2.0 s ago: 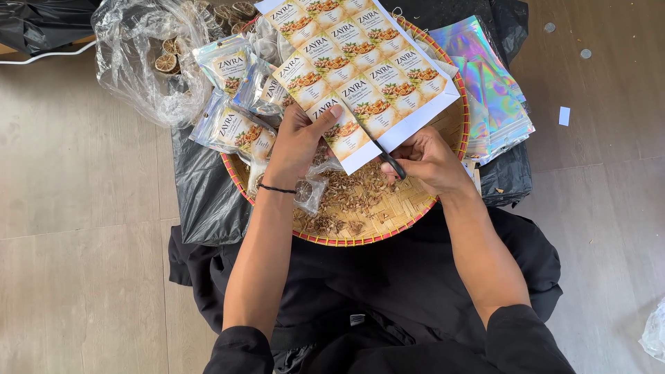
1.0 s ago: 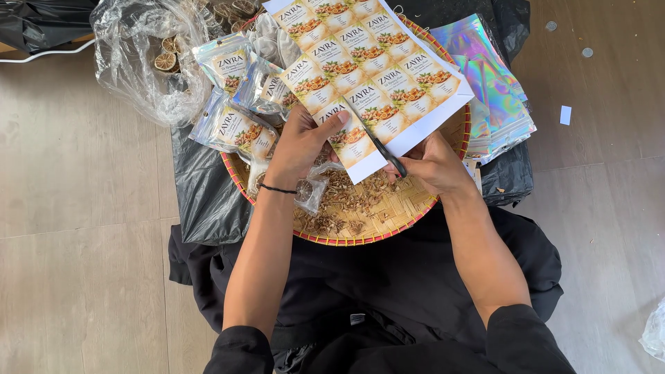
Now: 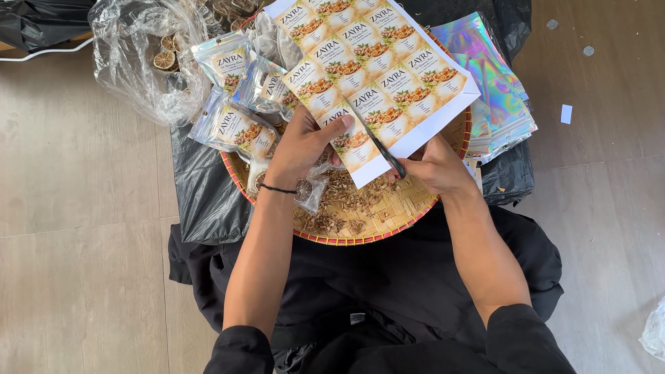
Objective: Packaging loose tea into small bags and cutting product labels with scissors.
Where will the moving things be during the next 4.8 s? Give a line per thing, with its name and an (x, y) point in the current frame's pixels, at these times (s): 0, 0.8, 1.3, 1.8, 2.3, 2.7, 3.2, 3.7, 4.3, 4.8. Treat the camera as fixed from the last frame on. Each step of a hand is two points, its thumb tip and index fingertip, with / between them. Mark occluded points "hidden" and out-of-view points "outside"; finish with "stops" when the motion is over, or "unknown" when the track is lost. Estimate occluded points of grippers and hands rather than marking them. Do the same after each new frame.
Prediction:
sheet of printed ZAYRA labels: (369, 78) (370, 79) (341, 67) (304, 59) (299, 53) (310, 65) (319, 57) (330, 60) stops
black-handled scissors: (383, 152) (386, 153) (391, 145) (425, 132) (388, 167) (373, 167) (366, 153) stops
left hand: (350, 117)/(352, 115) (332, 100)/(341, 106) (314, 90)/(313, 97) (294, 92)/(278, 77) (298, 94)/(281, 79) (282, 95)/(280, 92) (325, 98)/(322, 95) (334, 105)/(321, 94) stops
right hand: (391, 170)/(388, 128) (394, 167)/(392, 137) (410, 169)/(395, 151) (449, 166)/(421, 144) (409, 207)/(387, 178) (380, 192)/(374, 186) (368, 173)/(358, 169) (366, 169)/(354, 158) (359, 171)/(349, 161) (360, 170)/(350, 160)

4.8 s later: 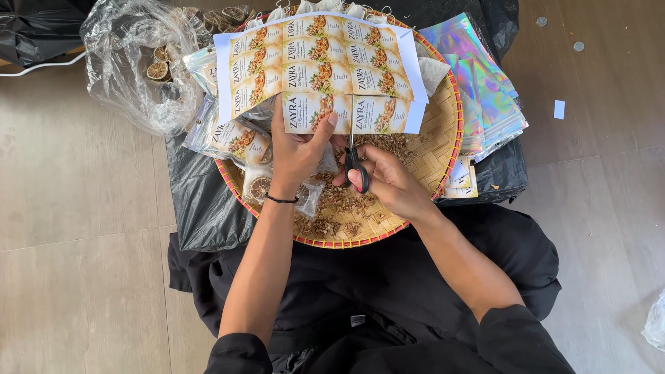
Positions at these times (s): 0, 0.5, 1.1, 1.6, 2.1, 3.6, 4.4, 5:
sheet of printed ZAYRA labels: (320, 69) (320, 68) (320, 67) (319, 67) (319, 67) (321, 66) (311, 64) (287, 69)
black-handled scissors: (352, 156) (352, 157) (353, 156) (353, 157) (353, 156) (355, 157) (365, 184) (395, 136)
single ZAYRA label: hidden hidden hidden hidden hidden (372, 114) (354, 121) (354, 121)
left hand: (328, 112)/(314, 101) (334, 114)/(318, 103) (333, 114)/(317, 102) (335, 115)/(319, 103) (336, 114)/(319, 101) (336, 116)/(319, 100) (320, 111)/(285, 80) (275, 90)/(247, 80)
right hand: (351, 173)/(342, 164) (349, 172)/(342, 164) (349, 172)/(344, 164) (347, 173)/(342, 164) (347, 175)/(344, 165) (349, 177)/(345, 169) (373, 205)/(363, 201) (392, 158)/(396, 133)

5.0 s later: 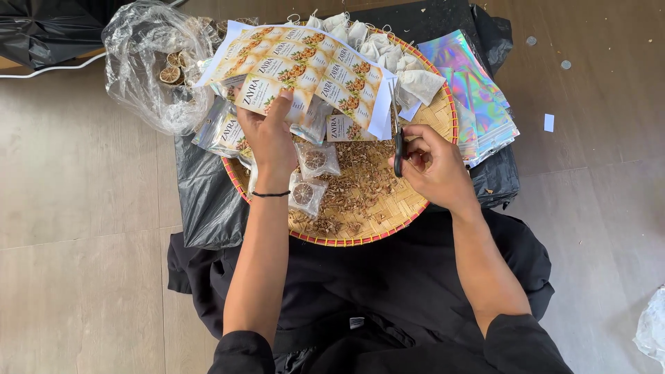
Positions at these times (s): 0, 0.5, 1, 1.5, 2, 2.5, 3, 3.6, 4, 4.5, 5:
sheet of printed ZAYRA labels: (299, 75) (302, 77) (223, 110) (150, 218) (211, 203) (216, 181) (205, 183) (200, 173) (192, 179) stops
black-handled scissors: (398, 140) (401, 130) (404, 134) (403, 135) (402, 134) (403, 132) (402, 130) (404, 117) (407, 118) (402, 115) (408, 115)
single ZAYRA label: (351, 129) (351, 129) (351, 129) (351, 129) (351, 129) (351, 129) (351, 129) (351, 129) (351, 129) (367, 124) (375, 126)
left hand: (287, 93)/(261, 83) (283, 102)/(247, 70) (189, 156)/(151, 117) (115, 259)/(76, 226) (161, 227)/(143, 198) (184, 187)/(162, 160) (194, 191)/(157, 176) (245, 195)/(221, 185) (283, 163)/(276, 139) (360, 136)/(354, 109) (366, 137)/(375, 119)
right hand: (394, 161)/(398, 137) (393, 150)/(401, 131) (393, 152)/(402, 132) (393, 154)/(400, 133) (392, 151)/(400, 130) (394, 150)/(401, 128) (392, 149)/(400, 128) (396, 135)/(405, 112) (398, 136)/(406, 116) (399, 137)/(403, 115) (397, 133)/(406, 110)

